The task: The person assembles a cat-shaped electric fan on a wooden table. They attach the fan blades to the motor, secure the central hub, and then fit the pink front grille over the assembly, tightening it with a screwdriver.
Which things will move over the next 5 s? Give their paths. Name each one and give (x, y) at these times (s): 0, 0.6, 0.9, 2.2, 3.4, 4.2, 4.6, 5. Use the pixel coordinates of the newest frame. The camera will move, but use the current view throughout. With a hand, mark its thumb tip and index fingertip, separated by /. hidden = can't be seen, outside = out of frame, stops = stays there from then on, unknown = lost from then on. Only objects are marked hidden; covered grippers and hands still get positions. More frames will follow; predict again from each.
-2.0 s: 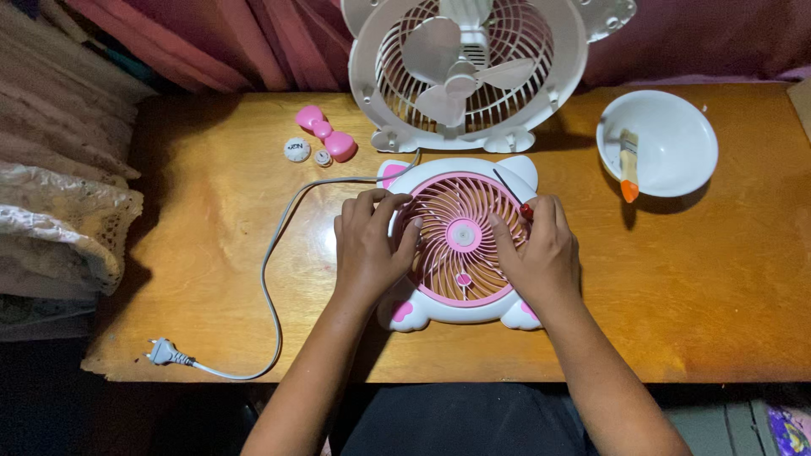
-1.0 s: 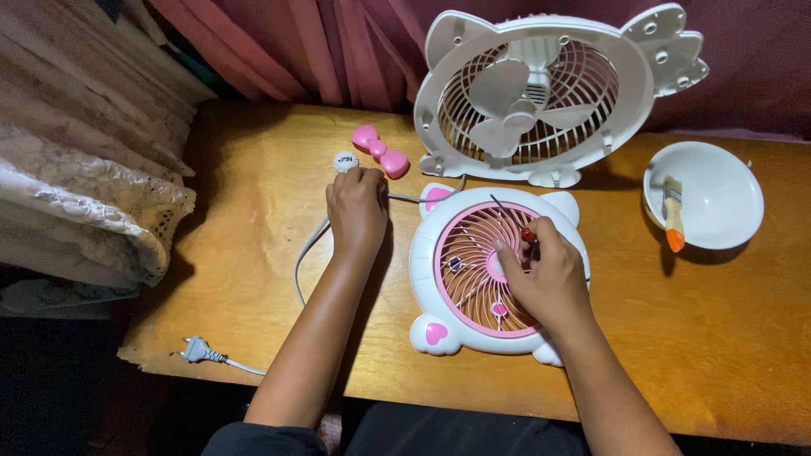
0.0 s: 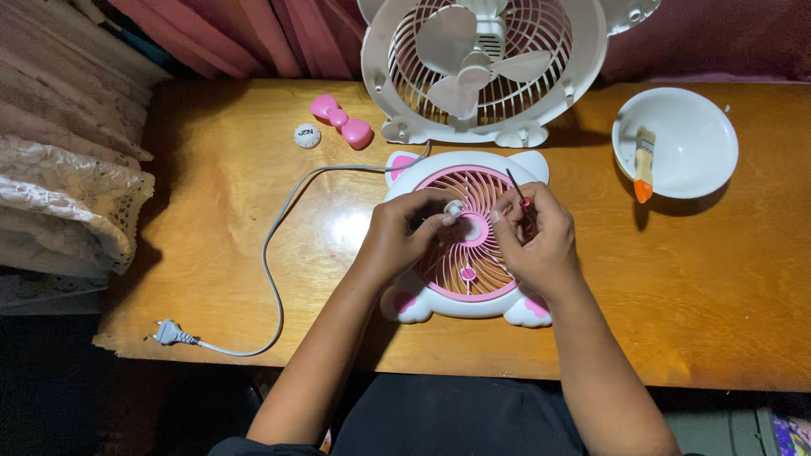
small red-handled screwdriver: (523, 199) (505, 212) (501, 213) (516, 203) (523, 216) (499, 204) (477, 204) hidden
small white hub nut: (452, 209) (430, 199) (377, 199) (464, 228) stops
left hand: (449, 217)/(455, 196) (428, 206)/(428, 188) (374, 198)/(380, 186) (457, 230)/(457, 213) (465, 240)/(466, 221) (463, 239)/(466, 218) (455, 241)/(463, 214) (457, 236)/(467, 218)
right hand: (493, 213)/(506, 210) (478, 222)/(490, 217) (474, 223)/(490, 222) (488, 216)/(509, 222) (523, 219)/(532, 203) (483, 217)/(490, 195) (472, 211)/(481, 197) (503, 237)/(482, 201)

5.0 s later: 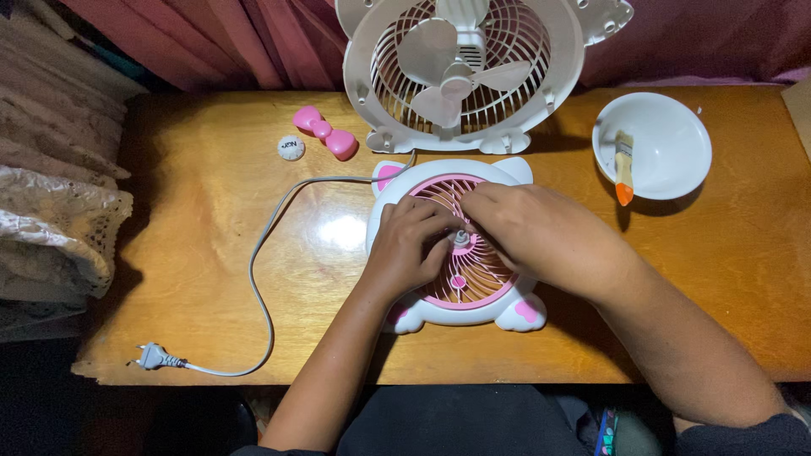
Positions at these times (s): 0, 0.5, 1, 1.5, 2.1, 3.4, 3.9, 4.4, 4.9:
small red-handled screwdriver: hidden hidden hidden hidden (467, 212) hidden (470, 231) stops
left hand: (449, 243)/(458, 226) (462, 249)/(457, 219) (467, 254)/(456, 221) (467, 250)/(459, 221) (466, 249)/(460, 222) (467, 251)/(459, 225) (465, 249)/(457, 225) (462, 250)/(453, 222) (448, 235)/(443, 224)
right hand: (494, 244)/(473, 209) (463, 224)/(480, 216) (459, 223)/(479, 209) (463, 214)/(481, 200) (466, 222)/(475, 204) (482, 235)/(476, 203) (466, 226)/(469, 215) stops

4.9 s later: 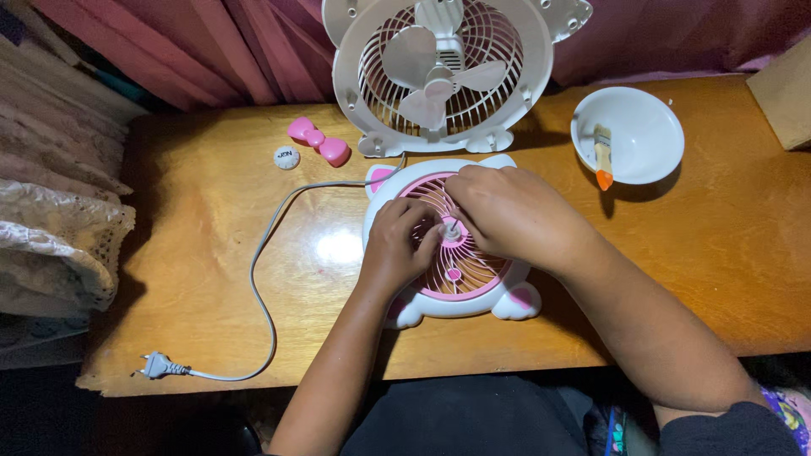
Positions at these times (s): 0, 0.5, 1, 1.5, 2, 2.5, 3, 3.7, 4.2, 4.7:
small red-handled screwdriver: (455, 222) (487, 196) (514, 174) (485, 220) (460, 234) (450, 238) (470, 235) (451, 240) (472, 238) (454, 249)
left hand: (438, 230)/(433, 219) (452, 243)/(442, 217) (433, 249)/(453, 226) (429, 234)/(431, 204) (426, 241)/(436, 197) (419, 229)/(429, 194) stops
right hand: (457, 212)/(464, 203) (461, 215)/(467, 203) (527, 173)/(524, 183) (481, 231)/(468, 219) (474, 241)/(447, 228) (440, 231)/(455, 225) (455, 244)/(445, 224) (431, 228)/(451, 224) (461, 243)/(445, 225) (440, 236)/(452, 224)

